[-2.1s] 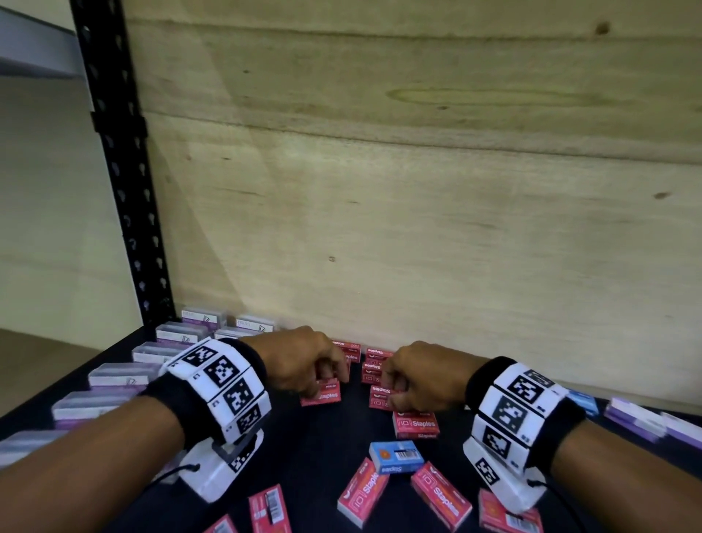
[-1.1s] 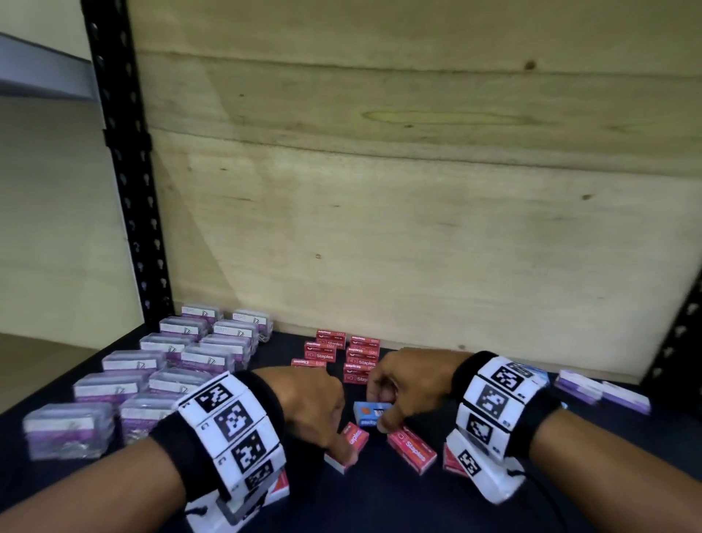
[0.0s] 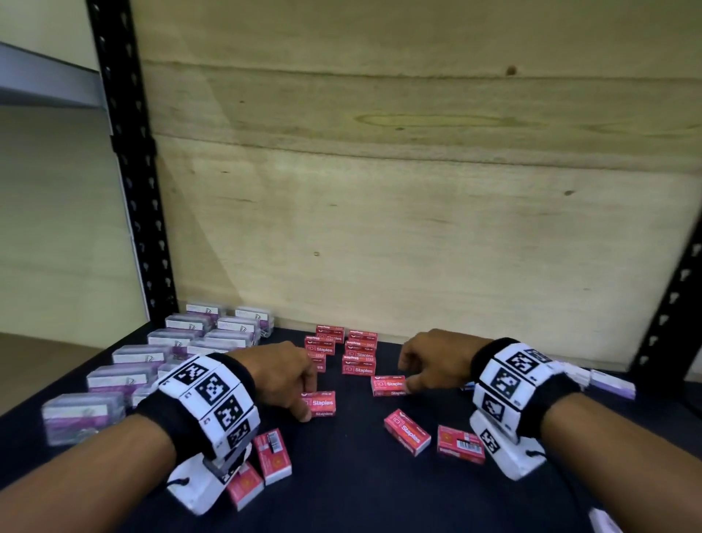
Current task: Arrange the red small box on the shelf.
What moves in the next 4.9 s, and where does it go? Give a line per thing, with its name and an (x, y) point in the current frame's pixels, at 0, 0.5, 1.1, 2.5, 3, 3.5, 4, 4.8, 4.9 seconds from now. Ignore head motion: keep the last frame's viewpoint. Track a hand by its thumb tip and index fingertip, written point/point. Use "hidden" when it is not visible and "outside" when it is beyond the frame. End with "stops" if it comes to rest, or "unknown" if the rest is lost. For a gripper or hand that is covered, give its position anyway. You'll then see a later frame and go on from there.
red staples box: (319, 403) (304, 390) (308, 382) stops
red staples box: (389, 386) (383, 390) (360, 381) stops
red staples box: (272, 455) (272, 455) (272, 455) (289, 442) (294, 424) (295, 412) (294, 405) stops
red staples box: (407, 432) (407, 432) (407, 432) (386, 423) (377, 423) (367, 411) (354, 400) stops
left hand: (312, 420)/(314, 396) (296, 392)/(299, 379) (303, 383)/(305, 370) (299, 475)/(299, 429) (311, 438)/(316, 416) (288, 417)/(322, 399) (290, 408)/(314, 392) (265, 447)/(284, 417) (244, 474)/(274, 437)
right hand: (400, 389)/(402, 370) (391, 400)/(395, 380) (367, 391)/(376, 373) (383, 443)/(402, 419) (375, 445)/(379, 412) (368, 422)/(379, 406) (357, 404)/(363, 391) (394, 402)/(403, 388) (412, 413)/(420, 399)

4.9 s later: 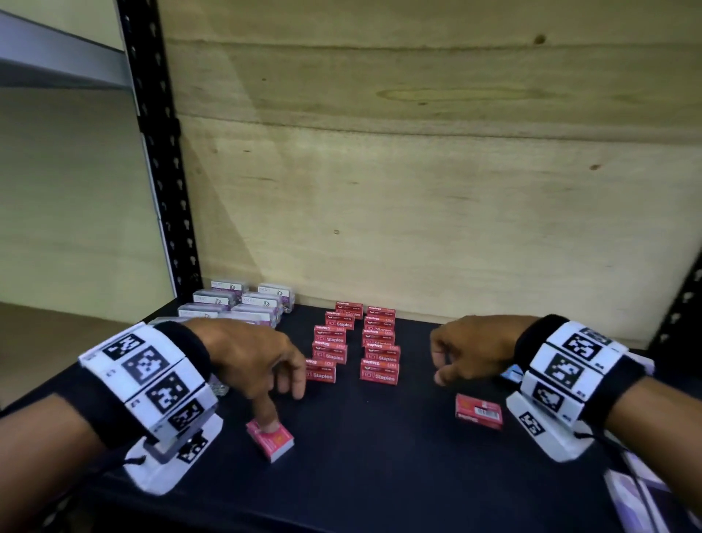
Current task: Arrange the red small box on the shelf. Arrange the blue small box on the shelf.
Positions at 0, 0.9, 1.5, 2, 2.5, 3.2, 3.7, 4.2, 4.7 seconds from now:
red staples box: (270, 438) (299, 403) (303, 401) (303, 387) (310, 392) stops
red staples box: (478, 411) (416, 410) (390, 399) (378, 395) stops
left hand: (277, 431)/(302, 400) (304, 396)/(303, 400) (306, 399)/(341, 384) (303, 387)/(316, 376) (309, 397)/(312, 383) (342, 374)/(334, 355) (428, 360)/(418, 347) (464, 355)/(454, 343) (520, 395)/(510, 382)
right hand: (432, 381)/(440, 369) (418, 401)/(420, 408) (392, 395)/(397, 397) (386, 404)/(387, 387) (379, 402)/(380, 389) (397, 393)/(400, 381) (510, 355)/(509, 348) (579, 336)/(575, 328) (622, 393)/(621, 377)

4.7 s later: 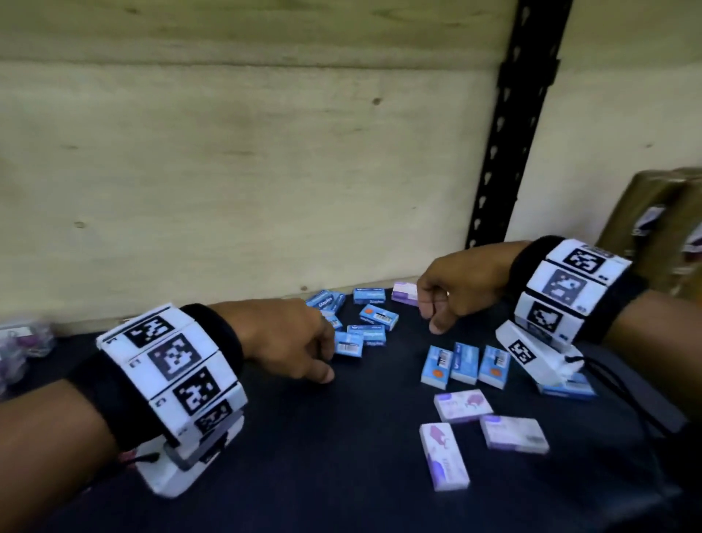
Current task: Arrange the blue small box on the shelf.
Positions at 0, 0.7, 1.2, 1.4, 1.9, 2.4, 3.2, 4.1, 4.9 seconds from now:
blue staples box: (369, 296) (369, 296) (369, 296) (369, 296) (369, 296) (369, 296) (369, 296) (367, 295) (320, 304)
white and purple small box: (444, 455) (433, 446) (398, 334) (415, 329) (434, 315) (429, 316) (429, 316) (429, 316) hidden
white and purple small box: (463, 406) (461, 405) (459, 337) (478, 304) (461, 289) (465, 291) (465, 291) hidden hidden
white and purple small box: (513, 433) (513, 433) (513, 433) (513, 433) (513, 433) (513, 433) (491, 346) hidden hidden
left hand: (337, 376)/(331, 361) (454, 491)/(408, 428) (416, 356)/(373, 328) (433, 347)/(389, 323) (454, 326)/(414, 308) (402, 358)/(398, 330) (357, 400)/(357, 363) (283, 328)/(270, 304) (280, 339)/(284, 310)
right hand: (430, 336)/(429, 319) (479, 421)/(472, 391) (462, 350)/(483, 343) (470, 313)/(497, 308) (459, 298)/(476, 296) (453, 343)/(474, 337) (498, 368)/(502, 350) (360, 286)/(363, 280) (319, 305)/(328, 294)

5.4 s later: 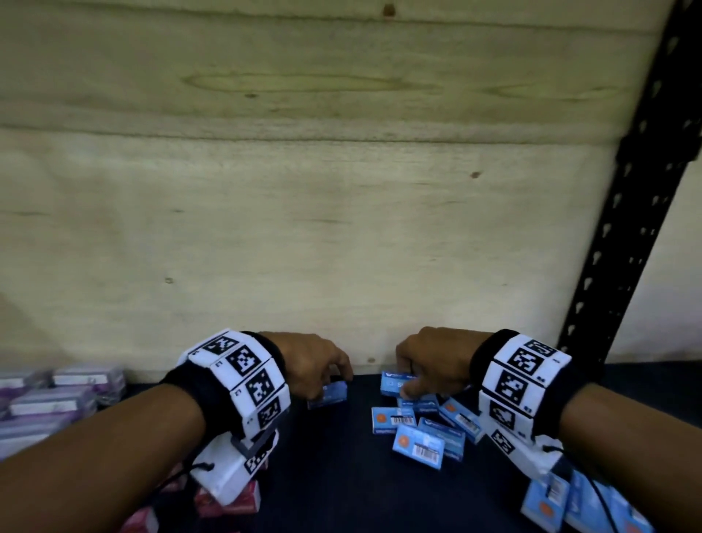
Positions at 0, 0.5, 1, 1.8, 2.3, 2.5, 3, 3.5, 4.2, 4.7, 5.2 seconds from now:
blue staples box: (418, 446) (418, 446) (418, 446) (418, 446) (418, 446) (418, 446) (418, 446) (418, 446) (418, 446) (418, 447) (389, 453)
blue staples box: (330, 393) (331, 392) (334, 378) (331, 385) (332, 383) (334, 383) hidden hidden (333, 387) stops
blue staples box: (396, 384) (386, 382) (381, 378) (378, 378) (380, 377) (379, 377) (388, 380) stops
blue staples box: (393, 420) (393, 420) (393, 420) (393, 420) (393, 420) (393, 420) (394, 419) (359, 418) (337, 408) (340, 413) (343, 420)
blue staples box: (419, 403) (419, 403) (419, 403) (419, 403) (419, 403) (419, 403) (416, 399) (421, 394) (390, 394) (392, 402) (392, 402)
left hand: (320, 392)/(353, 373) (326, 393)/(350, 374) (340, 376)/(358, 368) (320, 386)/(335, 369) (324, 386)/(335, 368) (325, 386)/(334, 362) (382, 434)/(382, 405) (347, 418)/(343, 416) (329, 409)/(317, 401) (407, 434)/(371, 408) (441, 453)/(401, 423)
right hand: (400, 394)/(412, 376) (390, 385)/(387, 366) (390, 379)/(385, 366) (387, 376)/(357, 364) (393, 369)/(359, 372) (392, 373)/(357, 361) (425, 415)/(421, 389) (440, 401)/(418, 378) (387, 401)/(387, 385) (416, 397)/(410, 382) (457, 457)/(442, 418)

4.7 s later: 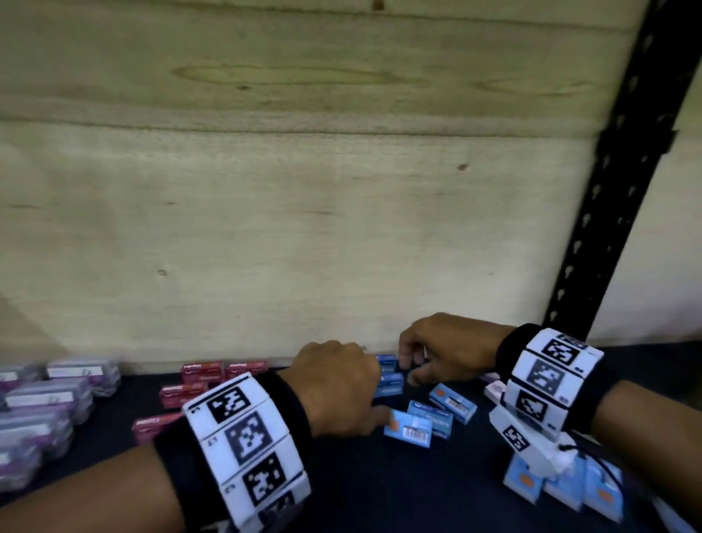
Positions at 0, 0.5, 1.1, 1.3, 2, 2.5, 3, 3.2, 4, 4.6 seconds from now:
blue staples box: (408, 428) (380, 434) (345, 443) (341, 450) (354, 416) (329, 430) (344, 423) (343, 420) (343, 428) (343, 428)
blue staples box: (431, 418) (431, 418) (419, 420) (415, 426) (407, 418) (407, 417) (392, 415) stops
left hand: (397, 414)/(363, 392) (430, 432)/(392, 405) (365, 472)/(367, 442) (341, 448)/(368, 427) (351, 416)/(381, 402) (323, 436)/(327, 419) (339, 427)/(336, 405) (339, 424)/(336, 403) (381, 412)/(365, 389) (482, 419)/(428, 391)
right hand: (406, 381)/(400, 367) (445, 435)/(431, 401) (431, 440)/(421, 408) (425, 443)/(421, 413) (417, 430)/(408, 403) (420, 421)/(411, 405) (399, 421)/(402, 402) (398, 422)/(401, 403) (499, 391)/(492, 379) (470, 368)/(453, 349)

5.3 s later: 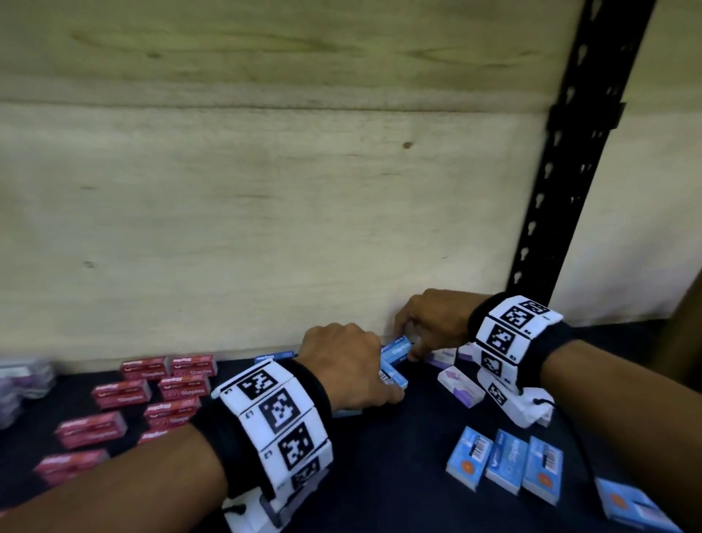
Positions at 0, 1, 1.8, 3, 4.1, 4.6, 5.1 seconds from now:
blue staples box: (393, 376) (256, 497) (273, 449) (259, 462) (259, 462) (259, 462) hidden
blue staples box: (396, 349) (366, 446) (344, 433) hidden (347, 435) (347, 435) hidden
blue staples box: (469, 457) (469, 457) hidden (466, 449) (296, 476) (259, 486) hidden
blue staples box: (506, 460) hidden hidden (505, 460) (403, 460) (357, 474) hidden
left hand: (405, 389)/(365, 368) (307, 471)/(228, 498) (264, 460)/(252, 436) (468, 474)/(443, 432) (272, 477)/(262, 475) (245, 477)/(231, 470) (477, 500)/(448, 474)
right hand: (406, 356)/(395, 340) (383, 464)/(369, 430) (351, 444)/(356, 418) (511, 494)/(486, 430) (414, 453)/(415, 441) (374, 473)/(374, 450) (594, 428)/(581, 425)

